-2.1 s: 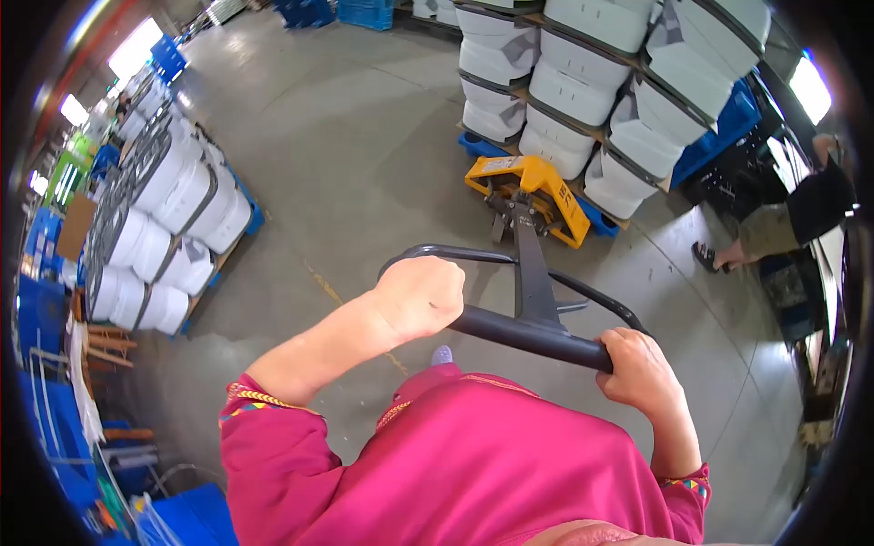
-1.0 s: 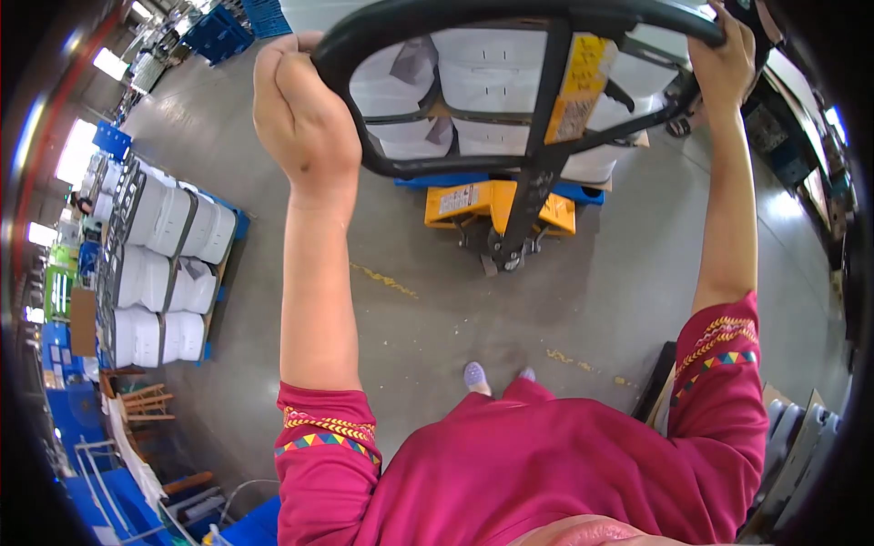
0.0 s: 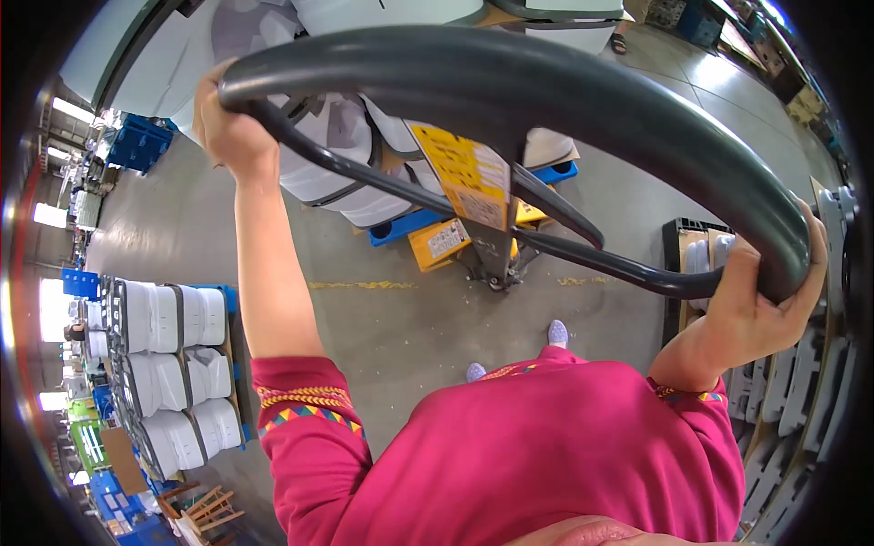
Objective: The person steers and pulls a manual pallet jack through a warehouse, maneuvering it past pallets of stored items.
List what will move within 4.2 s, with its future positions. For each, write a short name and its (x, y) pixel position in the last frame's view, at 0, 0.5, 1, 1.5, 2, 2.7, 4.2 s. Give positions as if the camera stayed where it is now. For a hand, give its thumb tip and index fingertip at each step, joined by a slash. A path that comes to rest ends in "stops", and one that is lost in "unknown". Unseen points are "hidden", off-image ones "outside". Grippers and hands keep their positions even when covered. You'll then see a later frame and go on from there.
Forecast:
yellow pallet jack with black handle: (481, 235) (509, 204) (591, 116) (687, 66) (695, 33) (729, 21) (774, 59)
blue pallet stacked with white plastic housings: (382, 116) (393, 55) outside outside outside outside hidden
left hand: (218, 87)/(245, 64) outside outside outside unknown
right hand: (754, 223)/(800, 199) (693, 221)/(742, 135) (747, 128)/(784, 78) unknown

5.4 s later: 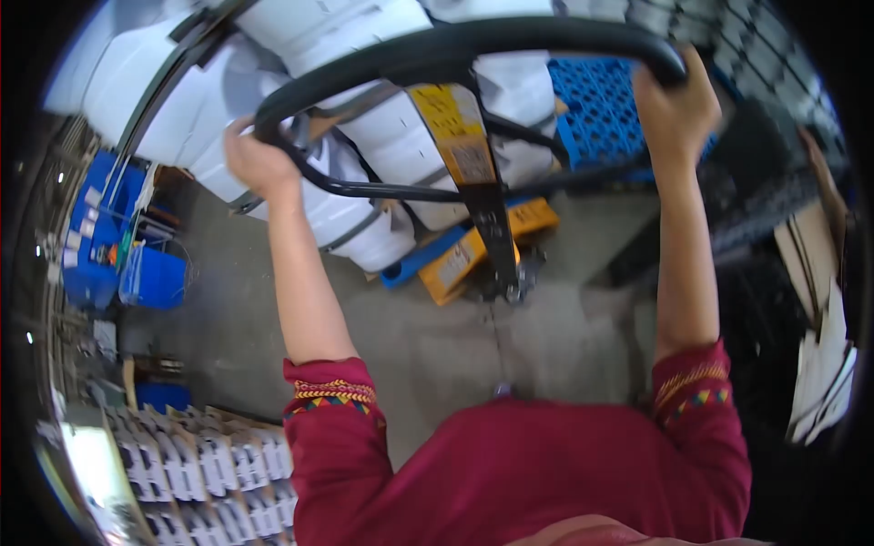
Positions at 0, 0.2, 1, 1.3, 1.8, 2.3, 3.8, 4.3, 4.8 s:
yellow pallet jack with black handle: (489, 235) (421, 176) (384, 78) (372, 67) (368, 42) (374, 47) outside outside (420, 11)
blue pallet stacked with white plastic housings: (335, 136) (311, 107) (270, 61) (262, 61) (243, 61) (246, 77) outside outside (371, 1)
left hand: (251, 133)/(254, 120) (250, 78)/(258, 65) outside outside outside outside outside outside outside/(359, 3)
right hand: (643, 60)/(655, 50) (556, 14)/outside outside outside outside outside outside outside outside

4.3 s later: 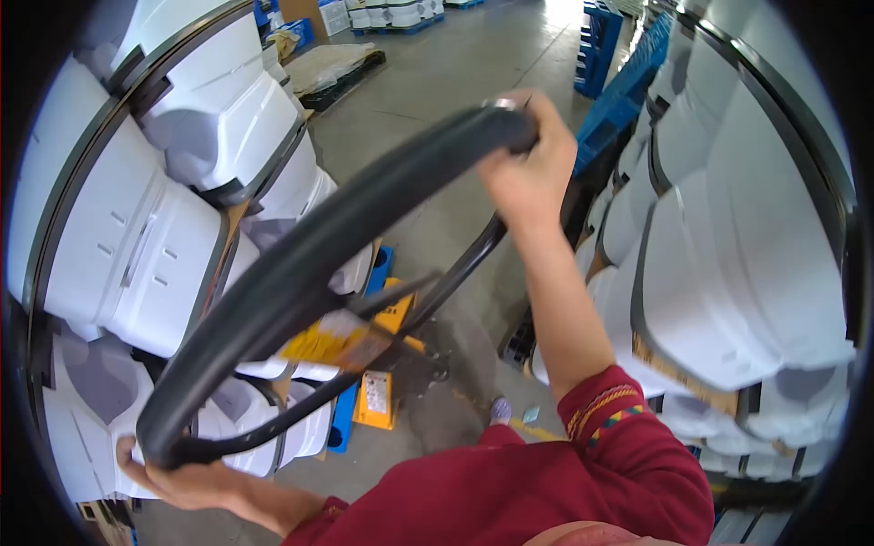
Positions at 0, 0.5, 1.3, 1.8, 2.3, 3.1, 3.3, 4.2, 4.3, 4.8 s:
yellow pallet jack with black handle: (389, 334) (461, 218) (526, 140) (503, 148) (471, 117) (471, 127) (476, 140) (464, 189) (461, 201) (350, 297)
blue pallet stacked with white plastic housings: (191, 266) (299, 140) (354, 160) (370, 129) (334, 112) (329, 102) (329, 111) (313, 172) (313, 180) (269, 231)
left hand: (139, 445)/(128, 429) (136, 433)/(125, 415) (234, 286)/(205, 288) (425, 320)/(393, 332) (520, 286)/(511, 319) (547, 197)/(538, 203) (552, 226)/(540, 235) (467, 437)/(453, 452) (440, 440)/(425, 455) (206, 474)/(191, 469)
right hand: (483, 125)/(498, 110) (452, 113)/(463, 102) (513, 133)/(502, 122) (421, 94)/(423, 78) (391, 91)/(388, 81) (301, 127)/(291, 122) (302, 135)/(289, 130) (306, 173)/(296, 160) (289, 179)/(278, 166) (251, 181)/(249, 167)

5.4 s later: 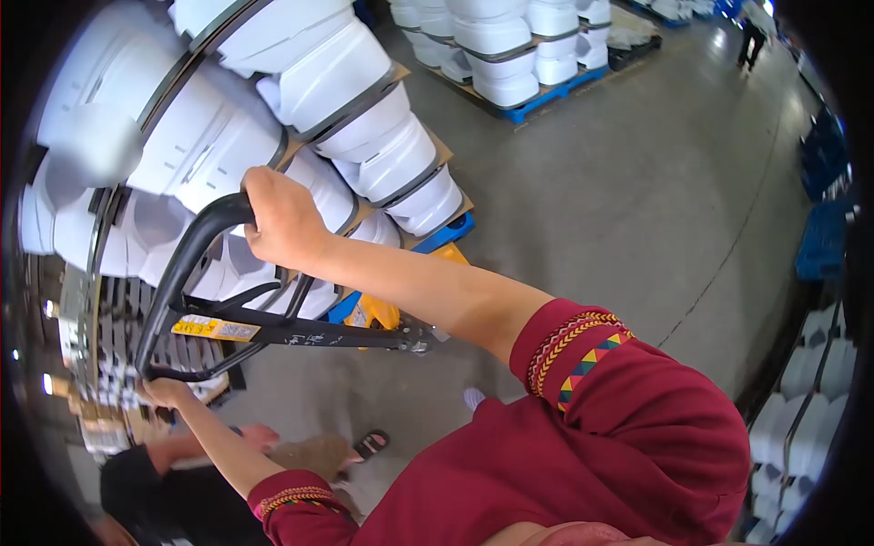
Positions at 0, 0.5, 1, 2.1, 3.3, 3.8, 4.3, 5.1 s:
yellow pallet jack with black handle: (380, 314) (362, 345) (344, 356) (268, 368) (412, 309) stops
blue pallet stacked with white plastic housings: (246, 164) (228, 167) (199, 207) (298, 135) stops
left hand: (145, 377)/(143, 372) (150, 370)/(152, 369) (147, 377)/(146, 368) (146, 344)/(146, 334) (200, 371)/(203, 370) (476, 218)/(479, 223) (638, 96)/(638, 93) (702, 74)/(695, 75)
right hand: (251, 219)/(254, 193) (252, 220)/(256, 195) (249, 220)/(253, 197) (244, 260)/(181, 240) (465, 243)/(439, 196) (688, 141)/(687, 139) (719, 53)/(718, 44) (750, 93)/(751, 95)

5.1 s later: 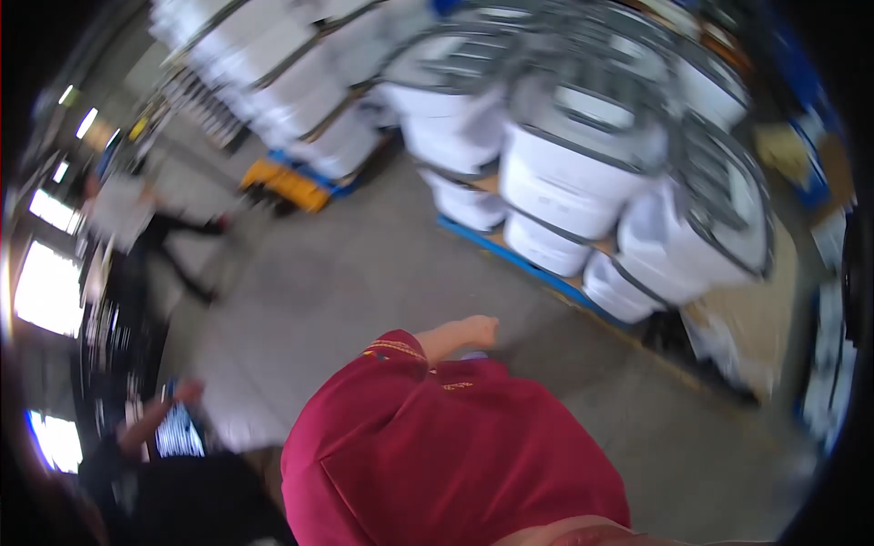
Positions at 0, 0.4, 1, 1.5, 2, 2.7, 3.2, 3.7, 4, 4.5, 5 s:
yellow pallet jack with black handle: (283, 184) (283, 184) (283, 184) (283, 184) (283, 184) (162, 206) (146, 221) (134, 247) (128, 259) (129, 285) (133, 330)
left hand: (488, 338)/(497, 328) (343, 382)/(345, 379) (350, 432)/(348, 431) (296, 429)/(298, 427) (172, 261)/(171, 257) (136, 168)/(140, 164) (131, 245)/(133, 244) (133, 265)/(134, 265) (123, 273)/(124, 273) (105, 301)/(106, 300) (110, 357)/(110, 354)
right hand: (613, 482)/(612, 485) (427, 267)/(433, 267) (320, 347)/(324, 350) (216, 278)/(217, 282) (152, 141)/(160, 138) (137, 181)/(138, 178) (132, 267)/(134, 263) (135, 288)/(135, 286) (127, 298)/(127, 295) (110, 324)/(112, 320) (117, 374)/(118, 368)

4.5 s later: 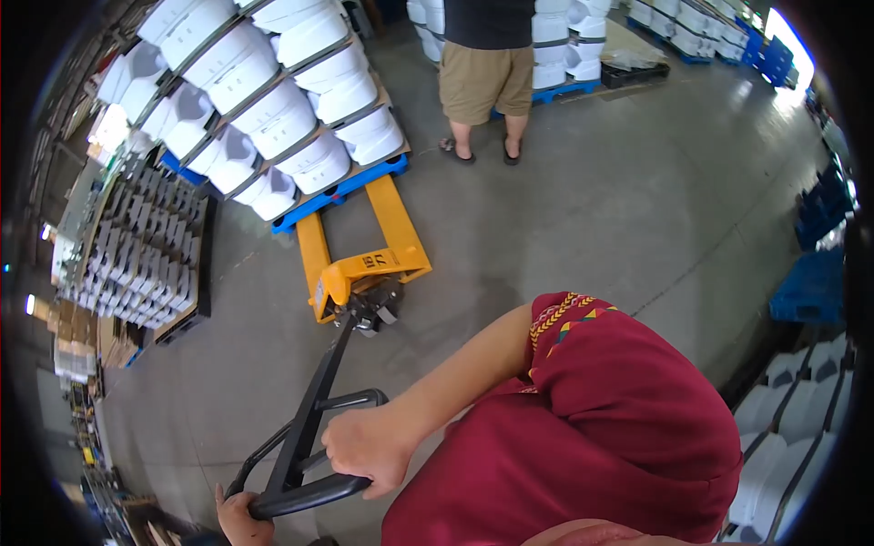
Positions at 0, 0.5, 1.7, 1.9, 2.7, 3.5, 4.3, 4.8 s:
yellow pallet jack with black handle: (358, 270) (472, 353) hidden hidden (745, 173) (756, 133) (769, 97) hidden
left hand: (259, 507)/(256, 503) outside unknown
right hand: (377, 485)/(372, 462) (557, 524)/(544, 509) unknown

